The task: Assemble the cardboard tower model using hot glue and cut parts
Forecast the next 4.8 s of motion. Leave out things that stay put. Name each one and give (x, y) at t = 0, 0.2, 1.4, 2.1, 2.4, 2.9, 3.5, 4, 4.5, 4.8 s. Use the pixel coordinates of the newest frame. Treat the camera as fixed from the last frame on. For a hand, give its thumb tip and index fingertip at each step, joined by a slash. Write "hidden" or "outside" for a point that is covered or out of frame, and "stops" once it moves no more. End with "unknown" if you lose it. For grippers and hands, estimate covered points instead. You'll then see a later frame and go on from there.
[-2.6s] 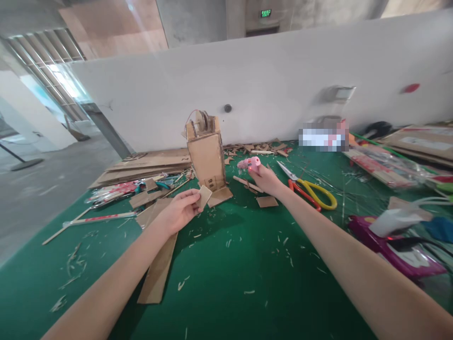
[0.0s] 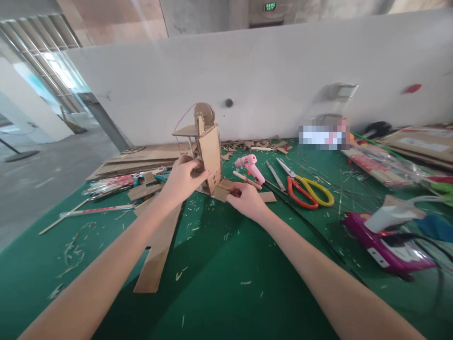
small cardboard rectangle: (220, 194) (219, 195) (217, 194) (217, 195) (216, 194) (215, 194) (215, 194) (215, 195) (213, 194) (206, 194)
left hand: (211, 173)/(208, 171) (210, 173)/(206, 174) (209, 173)/(205, 176) (209, 173)/(205, 177) (209, 173)/(205, 177) (208, 173)/(204, 178) (207, 173)/(203, 177) (206, 173)/(204, 177) (204, 172)/(203, 175) (197, 167)/(198, 174)
right hand: (229, 196)/(230, 199) (229, 196)/(229, 198) (225, 196)/(225, 201) (224, 196)/(225, 202) (223, 196)/(223, 200) (223, 197)/(221, 197) (222, 197)/(220, 198) (222, 196)/(219, 196) (218, 195)/(222, 195) (254, 165)/(269, 162)

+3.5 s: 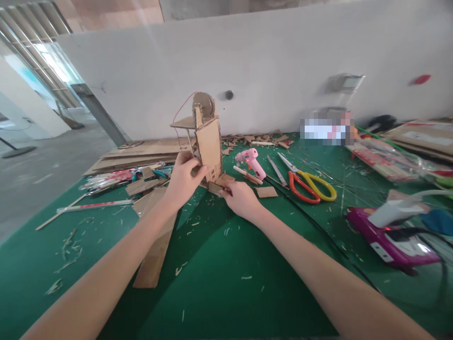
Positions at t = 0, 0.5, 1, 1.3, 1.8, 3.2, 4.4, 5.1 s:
pink hot glue gun: (250, 160) (250, 160) (250, 160) (250, 160) (263, 146) (215, 180) (217, 180) (218, 185)
small cardboard rectangle: (215, 189) (216, 190) (213, 188) (206, 189) (201, 188) hidden hidden hidden
left hand: (207, 167)/(203, 171) (207, 167)/(204, 171) (204, 165)/(203, 169) (197, 161)/(198, 168) (195, 161)/(196, 160) (195, 164)/(194, 168) stops
right hand: (223, 191)/(221, 193) (223, 191)/(219, 191) (218, 190)/(222, 189) (256, 159)/(272, 156) (261, 159)/(265, 158) (211, 190)/(211, 190) (213, 190)/(210, 189) (215, 197)/(214, 197)

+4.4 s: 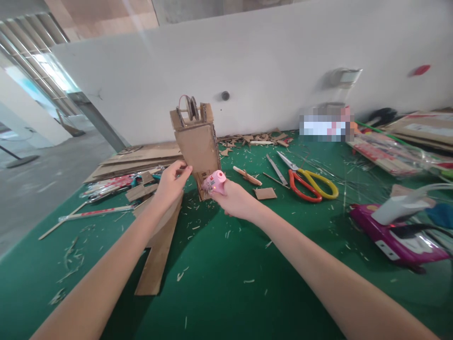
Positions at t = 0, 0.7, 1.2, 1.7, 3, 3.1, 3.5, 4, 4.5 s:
left hand: (192, 168)/(191, 172) (192, 169)/(191, 171) (198, 191)/(194, 169) stops
right hand: (212, 193)/(209, 191) (213, 200)/(213, 200) (215, 202)/(215, 200) (213, 199)/(212, 196) (209, 191)/(209, 189) (209, 191)/(209, 189) (210, 190)/(208, 184) (210, 190)/(206, 181) (210, 192)/(207, 188)

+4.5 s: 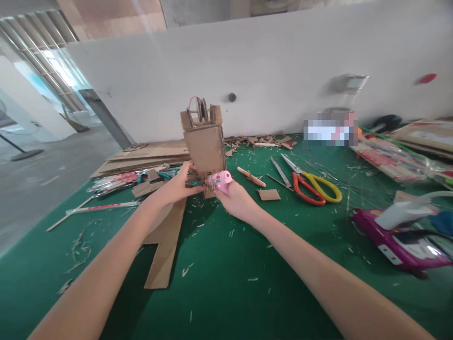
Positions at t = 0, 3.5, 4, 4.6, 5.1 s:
pink hot glue gun: (219, 180) (227, 180) (243, 169) (250, 167) (235, 189)
small cardboard rectangle: hidden (204, 191) (204, 191) (216, 185) (219, 180)
right hand: (216, 191)/(213, 187) (223, 191)/(227, 198) (236, 178)/(238, 188) (243, 181)/(244, 187) (236, 198)/(232, 195)

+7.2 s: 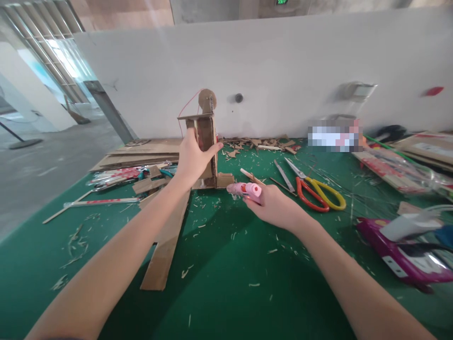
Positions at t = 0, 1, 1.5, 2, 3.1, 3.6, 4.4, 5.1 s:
pink hot glue gun: (246, 191) (291, 158) (280, 163) (270, 166) (266, 166) (258, 168) stops
long translucent glue stick: hidden hidden hidden hidden (141, 231) (209, 258) (192, 247) (202, 244)
left hand: (221, 146)/(205, 137) (166, 151)/(167, 151) unknown
right hand: (248, 200)/(244, 200) (281, 166)/(277, 172) (267, 170)/(265, 179) (261, 174)/(258, 184) (259, 176)/(262, 172) (255, 183)/(262, 174) (255, 184)/(259, 175) (257, 181)/(262, 171)

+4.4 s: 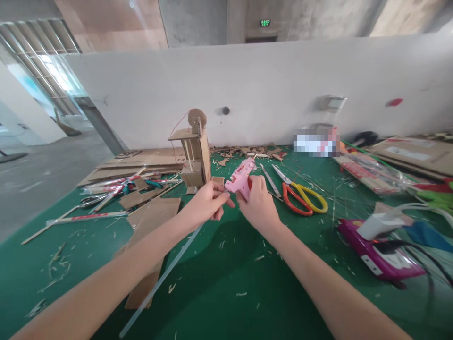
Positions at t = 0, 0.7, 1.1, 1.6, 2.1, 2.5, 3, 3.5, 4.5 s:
pink hot glue gun: (241, 178) (242, 176) (243, 183) (226, 202) (221, 203) stops
long translucent glue stick: (177, 259) (187, 255) (283, 258) (269, 275) (254, 273) stops
left hand: (230, 193)/(226, 193) (229, 191)/(222, 187) (190, 162)/(186, 159) (204, 161)/(189, 139) (207, 162)/(195, 145) stops
right hand: (240, 192)/(244, 183) (242, 189)/(246, 179) (242, 193)/(244, 193) (227, 209)/(235, 210) (226, 211)/(230, 209) stops

